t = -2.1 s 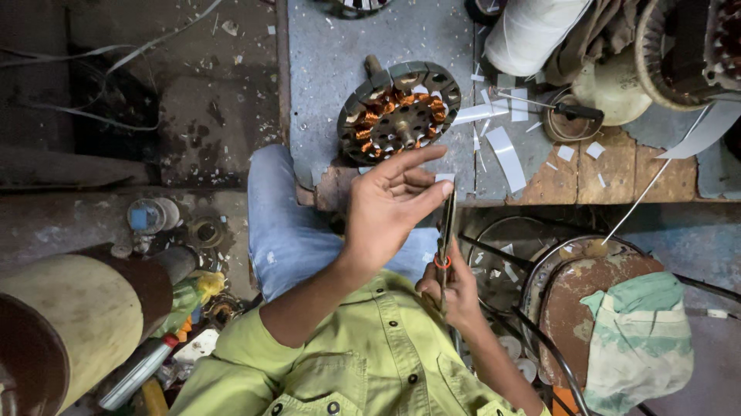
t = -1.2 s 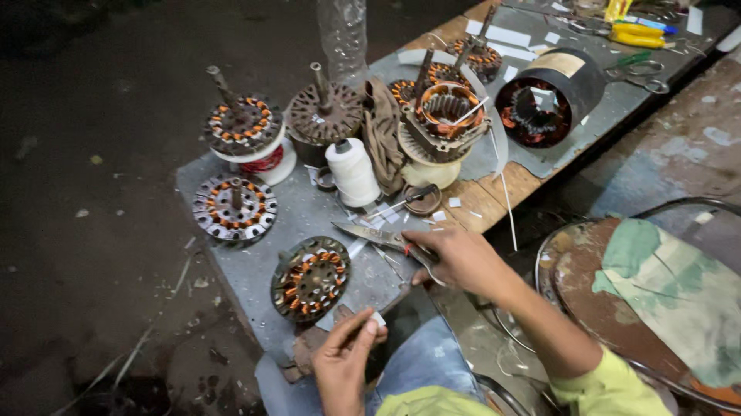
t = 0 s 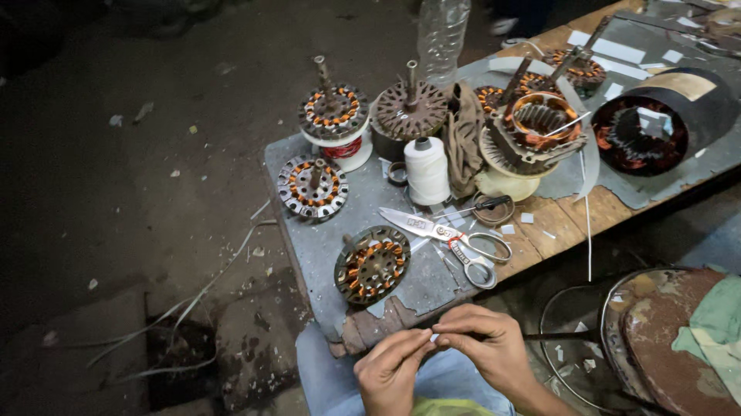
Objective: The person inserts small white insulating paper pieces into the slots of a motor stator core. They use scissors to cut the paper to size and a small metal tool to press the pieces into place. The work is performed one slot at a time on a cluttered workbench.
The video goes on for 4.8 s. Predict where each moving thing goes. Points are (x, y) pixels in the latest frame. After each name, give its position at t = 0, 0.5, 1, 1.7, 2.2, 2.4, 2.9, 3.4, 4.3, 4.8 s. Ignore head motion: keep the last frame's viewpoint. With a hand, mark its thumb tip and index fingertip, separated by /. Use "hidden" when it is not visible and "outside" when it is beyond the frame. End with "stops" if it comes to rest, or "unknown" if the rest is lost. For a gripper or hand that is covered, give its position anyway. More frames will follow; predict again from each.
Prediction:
dark stator with copper coils and shaft: (372, 265) (372, 265) (372, 265) (372, 265) (372, 265) (372, 265) (372, 265) (371, 285) (388, 281) (387, 282)
small white paper piece: (433, 337) (434, 337) (427, 323) (437, 339) (431, 331) (444, 321) (460, 308) (475, 295) (395, 287) (397, 288)
left hand: (428, 342)/(424, 333) (428, 343)/(427, 336) (417, 343)/(413, 326) (421, 356)/(417, 343) (424, 348)/(421, 340) (433, 340)/(437, 335) (360, 277)/(313, 248) (375, 303)/(357, 272) (392, 301)/(373, 275) (394, 300)/(378, 275)
right hand: (443, 341)/(439, 331) (435, 348)/(436, 333) (446, 337)/(434, 326) (454, 336)/(448, 327) (447, 337)/(445, 328) (461, 339)/(455, 322) (504, 266)/(497, 266) (485, 299)/(486, 293) (405, 294)/(398, 286) (410, 285)/(403, 282)

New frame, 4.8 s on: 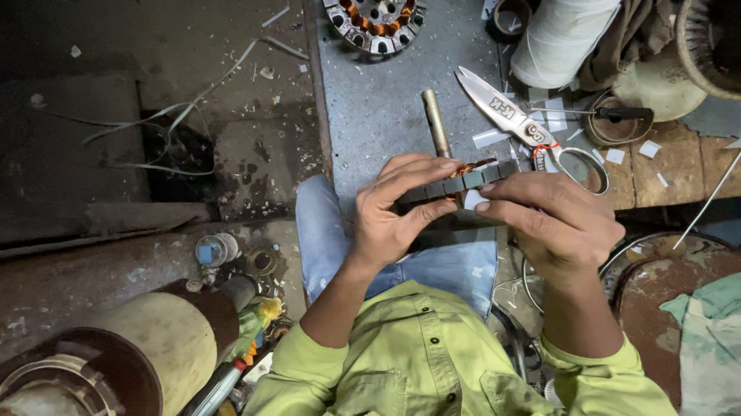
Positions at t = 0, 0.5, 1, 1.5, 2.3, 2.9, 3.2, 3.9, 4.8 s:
dark stator with copper coils and shaft: (456, 183) (453, 185) (449, 181) (442, 193) (448, 202) (454, 189) (444, 185) stops
small white paper piece: (474, 200) (468, 197) (465, 191) (463, 201) (463, 221) hidden hidden hidden hidden
black-handled thin metal tool: (600, 112) (600, 112) (600, 112) (600, 112) (600, 112) hidden hidden (502, 184) (511, 212)
left hand: (456, 209)/(449, 169) (456, 204)/(453, 170) (456, 200)/(452, 163) (458, 216)/(448, 174) (460, 249)/(455, 206) (464, 225)/(452, 180) (461, 209)/(450, 166) (461, 205)/(451, 166) (459, 217)/(453, 177)
right hand: (493, 203)/(488, 197) (476, 211)/(475, 196) (472, 203)/(462, 186) (474, 197)/(500, 177) (466, 220)/(482, 204) (569, 146)/(566, 110) (563, 147)/(563, 114) (519, 199)/(494, 183) (507, 233)/(489, 208)

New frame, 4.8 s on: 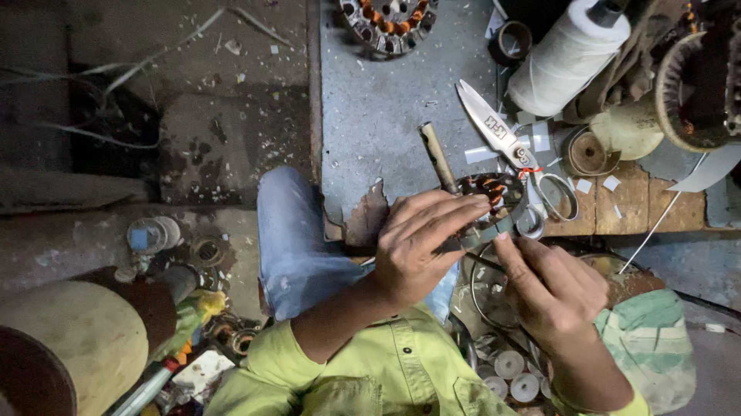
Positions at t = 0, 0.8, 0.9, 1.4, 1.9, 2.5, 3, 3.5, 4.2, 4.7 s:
steel scissors with red band: (520, 157) (520, 157) (520, 157) (520, 157) (520, 157) (520, 157) (520, 157) (520, 157) (602, 190) (675, 263)
dark stator with copper coils and shaft: (469, 208) (450, 200) (449, 197) (459, 198) (458, 199) (448, 199) (447, 197) (426, 172) (431, 161) (431, 161)
black-handled thin metal tool: (500, 235) (530, 279) (536, 283) (581, 254) (591, 214) (616, 218) (533, 272) (557, 167) (555, 159) (554, 153)
white paper strip: hidden hidden hidden hidden hidden hidden hidden hidden (559, 208) (544, 262)
left hand: (470, 240)/(478, 201) (458, 232)/(430, 184) (457, 216)/(416, 163) (472, 229)/(467, 186) (470, 240)/(471, 185) (467, 218)/(468, 183) (470, 220)/(472, 186) (440, 176)/(433, 147) (481, 251)/(504, 249) (520, 271)/(528, 250)
right hand: (511, 260)/(500, 234) (515, 277)/(517, 252) (541, 292)/(537, 291) (555, 244)/(555, 244) (534, 208)/(565, 212) (580, 223)/(591, 221) (532, 247)/(528, 258) (586, 197)/(595, 161) (610, 248)/(651, 202) (606, 292)/(642, 279)

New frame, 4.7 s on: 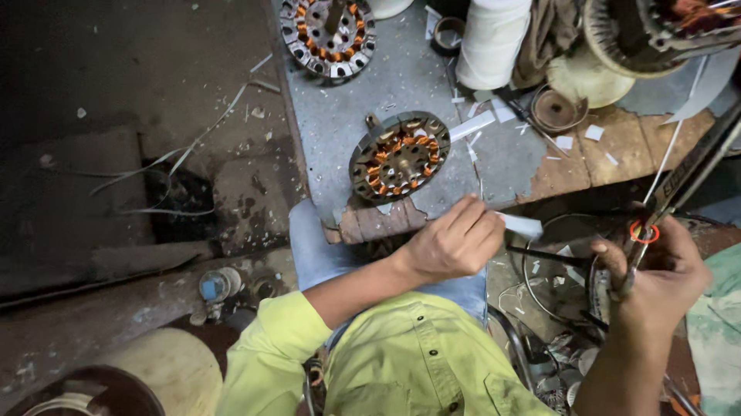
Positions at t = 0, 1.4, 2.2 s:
steel scissors with red band: (666, 196) (494, 251) (471, 264)
white paper strip: (519, 225) (472, 175) (472, 175)
small white paper piece: hidden (444, 211) (423, 214)
left hand: (494, 238)/(496, 217) (442, 221)/(445, 193) (424, 223)/(412, 187)
right hand: (596, 242)/(636, 221) (491, 275)/(484, 283) (450, 310)/(461, 252)

